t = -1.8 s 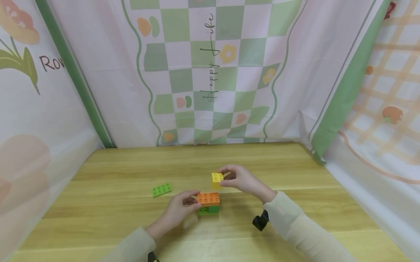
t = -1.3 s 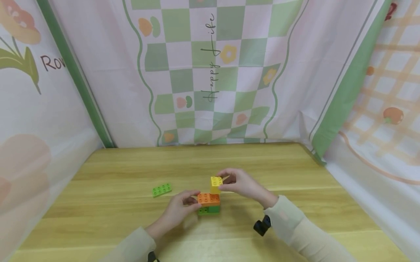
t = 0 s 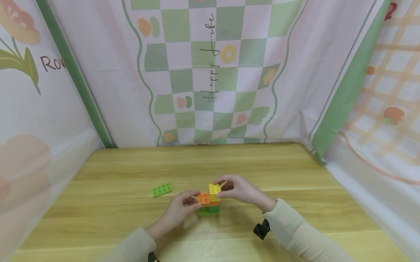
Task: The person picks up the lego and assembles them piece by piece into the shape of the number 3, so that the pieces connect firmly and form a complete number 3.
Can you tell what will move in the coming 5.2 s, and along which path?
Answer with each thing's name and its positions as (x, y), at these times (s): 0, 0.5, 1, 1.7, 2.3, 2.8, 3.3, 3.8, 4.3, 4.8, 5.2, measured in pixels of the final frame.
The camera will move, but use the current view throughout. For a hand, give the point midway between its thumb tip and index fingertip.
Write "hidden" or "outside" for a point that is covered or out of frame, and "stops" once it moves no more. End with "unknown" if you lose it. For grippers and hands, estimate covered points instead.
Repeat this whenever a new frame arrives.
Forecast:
left hand: (210, 198) (210, 199) (210, 199) (210, 199) (210, 200) (202, 195) (192, 185) (184, 181) (175, 179) (168, 179) (167, 182)

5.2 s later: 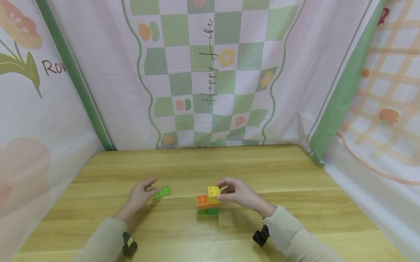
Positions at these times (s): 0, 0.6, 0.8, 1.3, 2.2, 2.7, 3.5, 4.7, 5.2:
light green flat lego plate: (163, 192) (163, 191) (162, 191) (162, 191) (165, 186) (168, 183) (178, 180) (196, 181) (202, 184)
left hand: (167, 183) (167, 188) (168, 190) (169, 191) (171, 185) (174, 183) (185, 180) (203, 181) (210, 185)

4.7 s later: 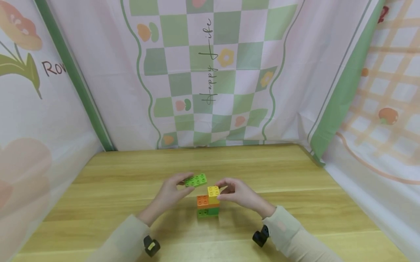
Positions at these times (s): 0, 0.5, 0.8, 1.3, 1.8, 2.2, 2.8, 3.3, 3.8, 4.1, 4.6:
light green flat lego plate: (196, 180) (201, 184) (204, 186) (208, 188) stops
left hand: (203, 181) (210, 184) (212, 186) (215, 191) stops

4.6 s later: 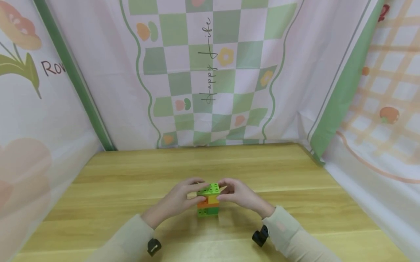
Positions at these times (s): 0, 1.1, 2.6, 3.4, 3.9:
yellow square lego brick: (213, 199) (213, 199) (213, 199) (212, 189) (210, 179)
light green flat lego plate: (209, 189) (207, 189) (207, 188) (207, 179) (205, 171)
orange and green lego stack: (207, 207) (207, 207) (207, 206) (207, 203) (207, 198)
left hand: (216, 192) (207, 195) (207, 201) (206, 194) (206, 187)
right hand: (223, 192) (224, 192) (224, 195) (223, 189) (223, 182)

